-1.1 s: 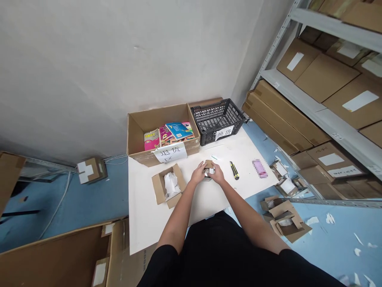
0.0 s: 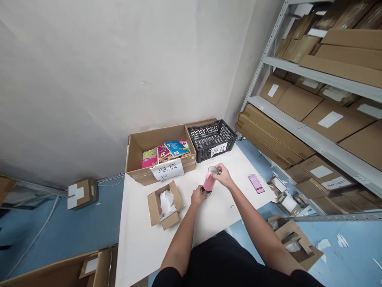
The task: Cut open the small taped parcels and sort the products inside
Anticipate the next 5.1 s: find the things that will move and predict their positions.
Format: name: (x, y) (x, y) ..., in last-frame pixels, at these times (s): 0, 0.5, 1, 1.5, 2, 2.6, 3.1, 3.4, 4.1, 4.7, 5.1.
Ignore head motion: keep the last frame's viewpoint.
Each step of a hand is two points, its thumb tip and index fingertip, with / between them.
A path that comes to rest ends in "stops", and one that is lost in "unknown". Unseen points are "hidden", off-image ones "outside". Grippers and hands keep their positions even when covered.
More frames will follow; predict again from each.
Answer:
pink bottle: (209, 180) (215, 169) (213, 168) (225, 164) (234, 164) (232, 163) (227, 160) (223, 167) (211, 184) hidden hidden
left hand: (208, 196)/(203, 187) (206, 175)/(194, 161) (217, 162)/(191, 147) (233, 159)/(206, 142) (241, 157)/(214, 140) (241, 157)/(213, 140) (233, 156)/(211, 140) (227, 162)/(215, 146) (210, 182)/(210, 174) (209, 190)/(207, 186) (202, 192)/(198, 186)
right hand: (211, 175)/(214, 170) (211, 159)/(215, 155) (216, 179)/(212, 151) (227, 177)/(228, 148) (237, 176)/(234, 149) (234, 176)/(236, 149) (228, 176)/(234, 148) (225, 181)/(226, 154) (212, 182)/(214, 191) (211, 184)/(210, 189) (209, 195)/(205, 187)

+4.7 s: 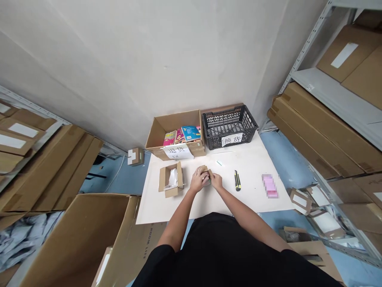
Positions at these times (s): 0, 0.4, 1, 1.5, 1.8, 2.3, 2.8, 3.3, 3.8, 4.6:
small open cardboard box with white packing paper: (171, 179) (171, 179) (171, 179) (171, 179) (171, 179) (171, 179) (171, 179) (171, 179) (173, 178) (267, 189)
green and white product box: (206, 178) (203, 178) (205, 178) (207, 177) (212, 152) (215, 131) (229, 128) stops
left hand: (206, 178)/(206, 174) (202, 178)/(200, 171) (203, 183)/(203, 178) (207, 176)/(203, 173) (211, 154)/(206, 149) (211, 132)/(207, 122) (200, 143)/(197, 134) (179, 181)/(177, 173) (174, 193)/(174, 190) (248, 201)/(253, 201)
right hand: (211, 173)/(209, 178) (207, 182)/(206, 174) (209, 181)/(209, 175) (208, 175)/(208, 172) (214, 153)/(214, 149) (215, 130)/(217, 123) (209, 145)/(209, 135) (189, 175)/(186, 168) (179, 192)/(175, 190) (260, 209)/(254, 204)

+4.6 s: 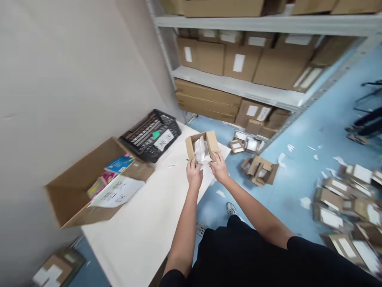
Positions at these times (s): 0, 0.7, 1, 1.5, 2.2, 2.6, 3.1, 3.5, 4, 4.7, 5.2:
small open cardboard box with white packing paper: (202, 149) (297, 158) (297, 158) hidden hidden hidden hidden hidden hidden hidden hidden
small taped parcel with white label: hidden hidden hidden hidden hidden outside outside outside outside (164, 195) (168, 190)
left hand: (203, 168)/(205, 164) (267, 158)/(272, 149) (247, 157)/(249, 147) (193, 191)/(188, 180) outside outside outside outside outside (152, 207)/(145, 204) (172, 197)/(155, 194)
right hand: (212, 165)/(207, 166) (289, 160)/(292, 151) (268, 150)/(269, 141) (205, 173)/(198, 164) outside outside outside outside outside (180, 188)/(176, 186) (195, 165)/(195, 161)

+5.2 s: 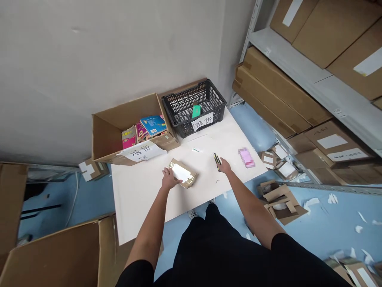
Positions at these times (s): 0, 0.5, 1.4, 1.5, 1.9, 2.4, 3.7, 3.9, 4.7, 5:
yellow and black utility knife: (217, 161) (206, 159) (188, 185) (190, 188) (201, 181) (203, 176) (202, 176) (202, 177) (200, 167) (201, 169)
left hand: (182, 181)/(169, 168) (179, 185)/(171, 168) (181, 183)/(171, 167) (181, 183)/(171, 167) (182, 178)/(172, 171) (188, 184)/(186, 172) (182, 178)/(181, 169) (178, 180)/(178, 170) (186, 191)/(184, 179) (186, 187)/(184, 172)
right hand: (218, 164)/(220, 158) (205, 166)/(206, 159) (189, 193)/(186, 183) (193, 197)/(188, 185) (200, 186)/(202, 176) (203, 180)/(205, 171) unknown

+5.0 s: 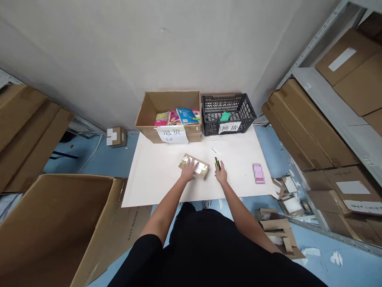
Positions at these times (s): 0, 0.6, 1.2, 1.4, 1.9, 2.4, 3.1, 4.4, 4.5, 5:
small taped parcel with white label: (195, 167) (202, 169) (200, 168) (201, 169) (200, 169) (200, 168) (202, 169) (202, 169) (198, 169) (184, 169)
yellow and black utility knife: (215, 166) (217, 169) (217, 175) (219, 175) (217, 174) (219, 173) (220, 169) (213, 170) (212, 169) (195, 176)
left hand: (196, 177)/(198, 163) (207, 176)/(204, 166) (207, 176)/(203, 166) (206, 177)/(203, 167) (206, 176)/(203, 166) (206, 176)/(202, 166) (206, 174)/(203, 167) (197, 176)/(196, 171) (187, 173)/(187, 171) (177, 176)/(176, 173)

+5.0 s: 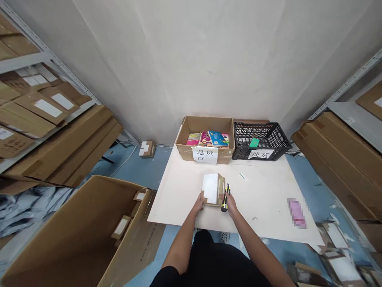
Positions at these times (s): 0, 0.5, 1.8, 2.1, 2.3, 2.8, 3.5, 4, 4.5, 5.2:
small taped parcel with white label: (213, 190) (201, 187) (208, 189) (210, 189) (210, 188) (211, 189) (211, 188) (209, 183) (209, 187) (209, 188)
yellow and black utility knife: (226, 199) (212, 195) (214, 196) (219, 202) (231, 199) (229, 204) (228, 207) (225, 187) (220, 197) (229, 192)
left hand: (206, 196)/(203, 192) (195, 194)/(199, 182) (207, 199)/(206, 185) (209, 198)/(206, 185) (213, 195)/(208, 190) (214, 199)/(215, 187) (214, 199)/(215, 187) (199, 190)/(201, 180) (202, 194)/(211, 185) (209, 196)/(211, 188)
right hand: (224, 190)/(223, 194) (209, 187)/(210, 191) (213, 205)/(213, 197) (222, 210)/(219, 202) (230, 202)/(234, 195) (228, 200)/(229, 200) (228, 203)/(229, 211) (217, 185)/(222, 187) (214, 196)/(221, 196) (227, 189)/(228, 197)

